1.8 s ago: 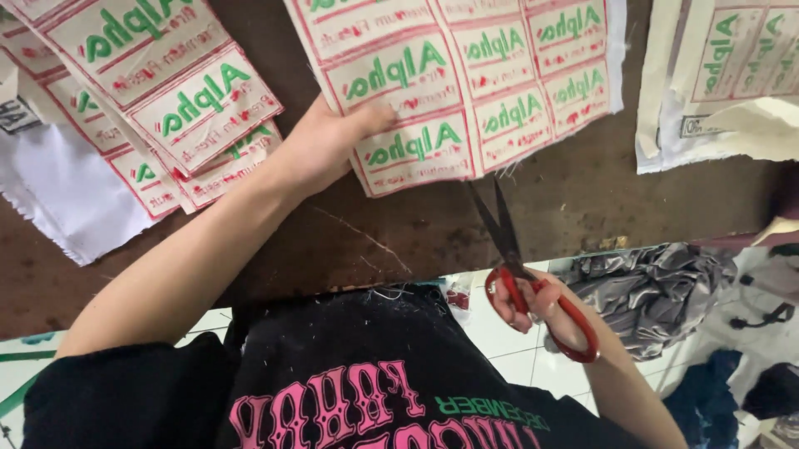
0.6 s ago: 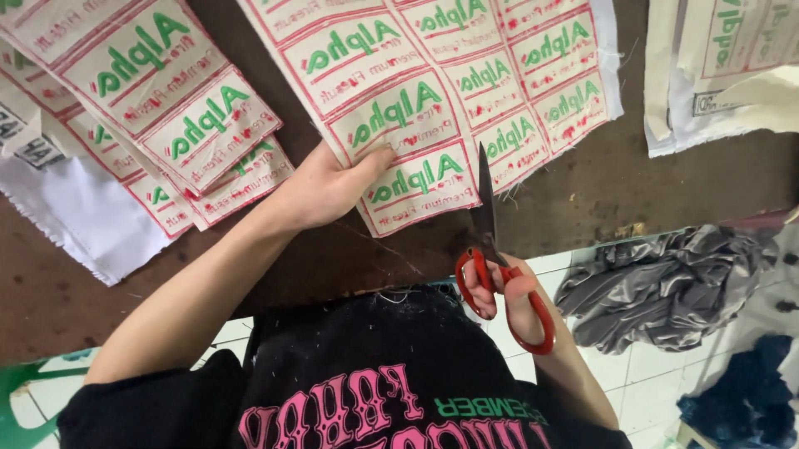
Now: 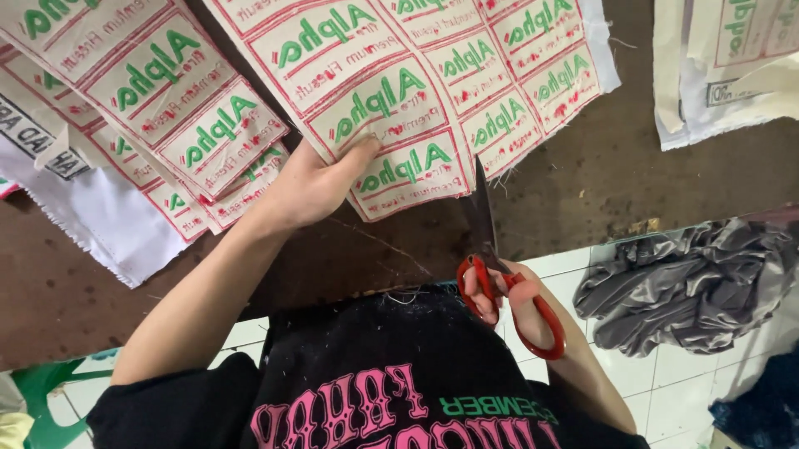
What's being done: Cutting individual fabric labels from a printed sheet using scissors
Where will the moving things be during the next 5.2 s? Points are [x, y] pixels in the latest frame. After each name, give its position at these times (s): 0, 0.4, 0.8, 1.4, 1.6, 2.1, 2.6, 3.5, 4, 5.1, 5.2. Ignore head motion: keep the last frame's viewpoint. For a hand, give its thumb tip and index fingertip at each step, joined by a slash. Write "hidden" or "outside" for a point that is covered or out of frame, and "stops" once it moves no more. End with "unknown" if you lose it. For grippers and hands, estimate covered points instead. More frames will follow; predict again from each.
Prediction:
red-handled scissors: [491, 258] [486, 252] [482, 246] [473, 245] [471, 248] [465, 249] [468, 254] [481, 251] [478, 245] [466, 229] [465, 228]
Alpha label sheet with white fabric edge: [499, 60] [513, 81] [505, 78] [506, 75] [510, 80] [510, 84] [518, 91] [518, 102] [531, 104] [540, 86] [538, 84]
strip of four Alpha labels: [362, 81] [374, 96] [378, 107] [367, 107] [370, 116] [369, 123] [380, 139] [390, 148] [396, 152] [389, 151] [387, 151]
left hand: [374, 147]/[389, 111] [390, 171]/[413, 134] [389, 180]/[414, 137] [374, 132]/[377, 98] [374, 144]/[374, 110] [359, 168]/[367, 136] [365, 175]/[386, 146] [382, 170]/[410, 124] [387, 176]/[415, 148] [376, 115]/[395, 92] [371, 114]/[389, 96]
right hand: [543, 292]/[466, 294] [529, 278]/[461, 287] [521, 272]/[458, 282] [500, 268]/[456, 287] [500, 274]/[445, 289] [471, 263]/[442, 283] [498, 258]/[442, 273] [546, 278]/[442, 283] [527, 262]/[444, 288] [520, 239]/[439, 257] [515, 237]/[435, 254]

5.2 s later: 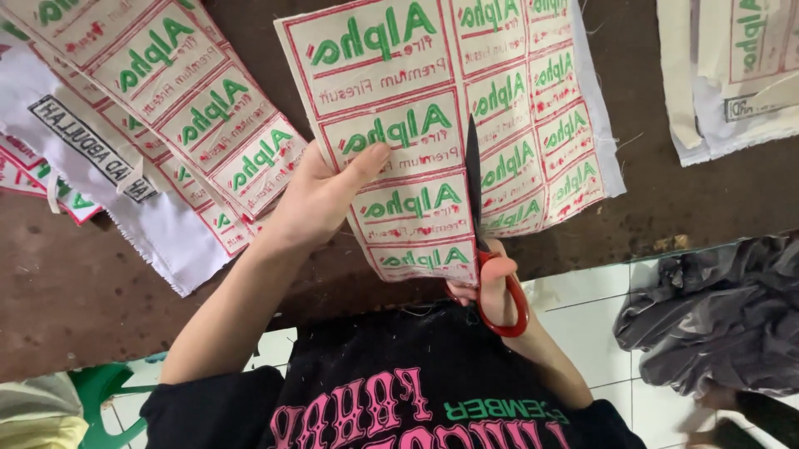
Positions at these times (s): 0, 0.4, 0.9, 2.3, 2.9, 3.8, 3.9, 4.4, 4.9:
red-handled scissors: [481, 246] [479, 241] [478, 229] [480, 240] [480, 241] [484, 251] [481, 251] stops
Alpha label sheet with white fabric edge: [531, 110] [528, 109] [541, 100] [545, 110] [539, 104] [520, 128] stops
strip of four Alpha labels: [399, 172] [390, 174] [395, 181] [397, 194] [399, 203] [402, 215] [402, 215] [401, 221] [394, 223]
left hand: [385, 142]/[401, 125] [387, 149]/[405, 137] [381, 159]/[405, 141] [386, 143]/[387, 115] [349, 139]/[256, 20] [405, 153]/[457, 45] [403, 154]/[453, 43] [412, 160]/[461, 55] [398, 163]/[457, 59]
right hand: [530, 254]/[453, 271] [517, 245]/[440, 257] [511, 227]/[449, 230] [491, 280]/[387, 228] [481, 280]/[415, 202] [498, 290]/[402, 216] [495, 290]/[405, 207] [506, 287]/[410, 215] [520, 272]/[410, 202]

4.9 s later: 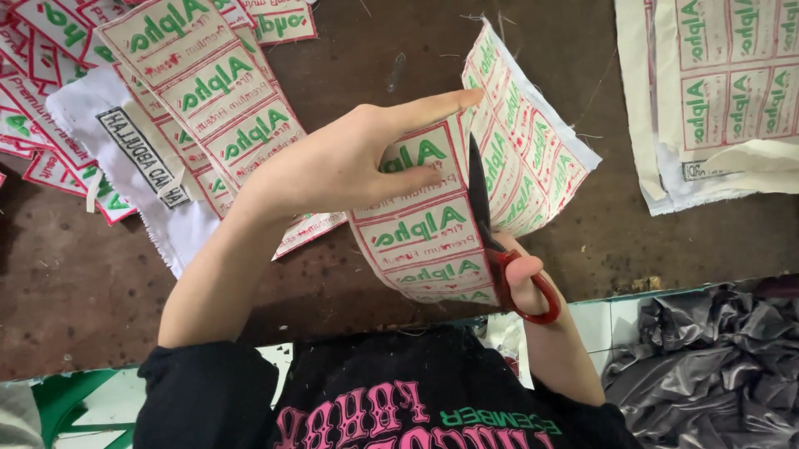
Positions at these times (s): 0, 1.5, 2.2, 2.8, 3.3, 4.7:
red-handled scissors: [492, 246] [483, 242] [482, 238] [478, 231] [477, 218] [569, 235]
Alpha label sheet with white fabric edge: [524, 147] [518, 140] [511, 142] [504, 134] [504, 132] [493, 121]
strip of four Alpha labels: [422, 222] [418, 223] [419, 230] [419, 232] [419, 233] [244, 141]
left hand: [429, 173]/[482, 96] [438, 181]/[480, 105] [442, 189]/[485, 115] [437, 186]/[486, 114] [448, 191]/[482, 100] [498, 176]/[476, 125]
right hand: [527, 262]/[431, 211] [504, 265]/[432, 201] [500, 259]/[425, 199] [495, 248]/[419, 194] [495, 231]/[431, 187] [542, 242]/[567, 271]

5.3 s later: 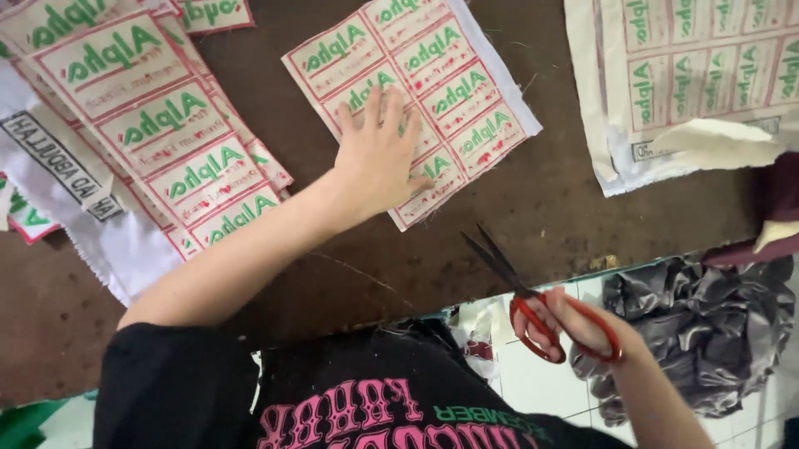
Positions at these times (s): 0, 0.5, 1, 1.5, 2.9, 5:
red-handled scissors: [523, 292] [495, 240] [477, 257] [475, 266] [480, 265] [498, 322]
Alpha label sheet with white fabric edge: [409, 100] [414, 101] [421, 119] [403, 120] [429, 128] [518, 202]
left hand: [434, 185]/[415, 110] [418, 172]/[414, 126] [422, 181]/[420, 181] [434, 208]/[426, 183] [435, 205]/[447, 181] [486, 272]/[534, 272]
right hand: [561, 287]/[525, 342] [534, 232]/[479, 281] [503, 282]/[454, 294] [503, 296]/[452, 303] [509, 294]/[455, 304] [486, 286]/[499, 272]

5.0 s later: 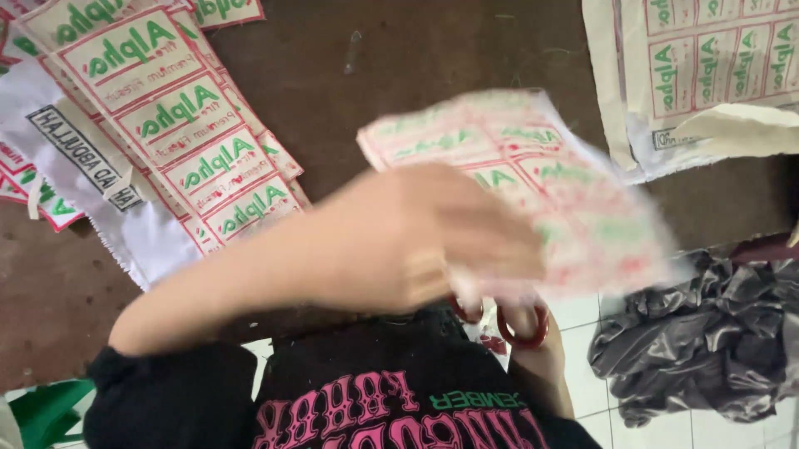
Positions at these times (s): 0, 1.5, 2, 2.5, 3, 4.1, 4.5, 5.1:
red-handled scissors: [506, 314] [502, 288] [493, 286] [526, 293] [542, 280] [495, 243] [482, 248] [488, 248]
Alpha label sheet with white fabric edge: [518, 187] [440, 84] [435, 95] [446, 116] [437, 108] [423, 86] [427, 92] [436, 110]
left hand: [485, 259]/[535, 259] [337, 70]/[334, 66] [350, 84]/[345, 80] [381, 98]/[358, 52] [445, 209]/[458, 167] [463, 210]/[461, 230] [429, 154]/[452, 147] [452, 184]/[464, 147]
right hand: [494, 278]/[508, 264] [536, 335]/[468, 316] [529, 328]/[460, 308] [504, 318]/[540, 319] [517, 303]/[561, 285] [536, 237]/[472, 261] [524, 257]/[450, 260] [518, 290]/[451, 258]

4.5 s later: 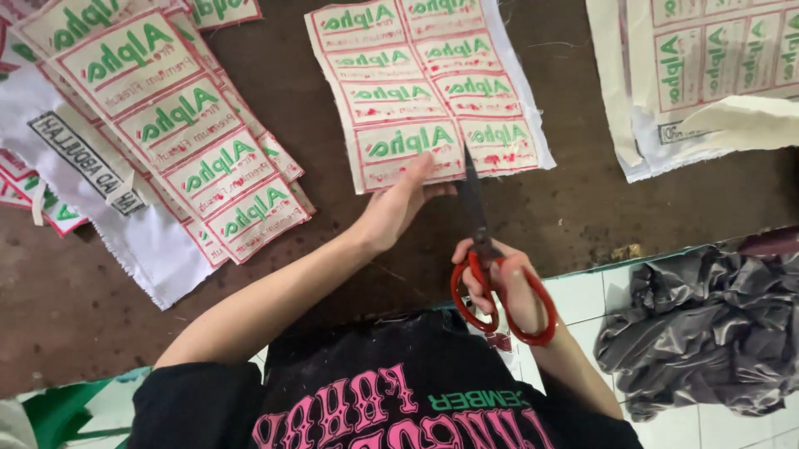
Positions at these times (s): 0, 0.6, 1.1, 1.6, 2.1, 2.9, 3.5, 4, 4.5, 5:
Alpha label sheet with white fabric edge: [427, 87] [436, 106] [430, 109] [432, 110] [429, 109] [433, 111] [437, 116] [461, 118] [435, 102] [415, 103]
left hand: [430, 151]/[453, 142] [453, 181]/[465, 144] [456, 182]/[467, 151] [455, 183]/[463, 152] [452, 180]/[465, 149] [442, 192]/[467, 156] [447, 213]/[465, 168] [298, 121]/[439, 121] [395, 184]/[407, 153] [391, 191]/[406, 149]
right hand: [527, 253]/[453, 257] [522, 287]/[454, 255] [528, 285]/[449, 248] [533, 289]/[444, 245] [508, 275]/[443, 249] [493, 259]/[445, 267] [513, 275]/[454, 276] [504, 276]/[462, 260] [531, 299]/[457, 278] [522, 285]/[447, 266]

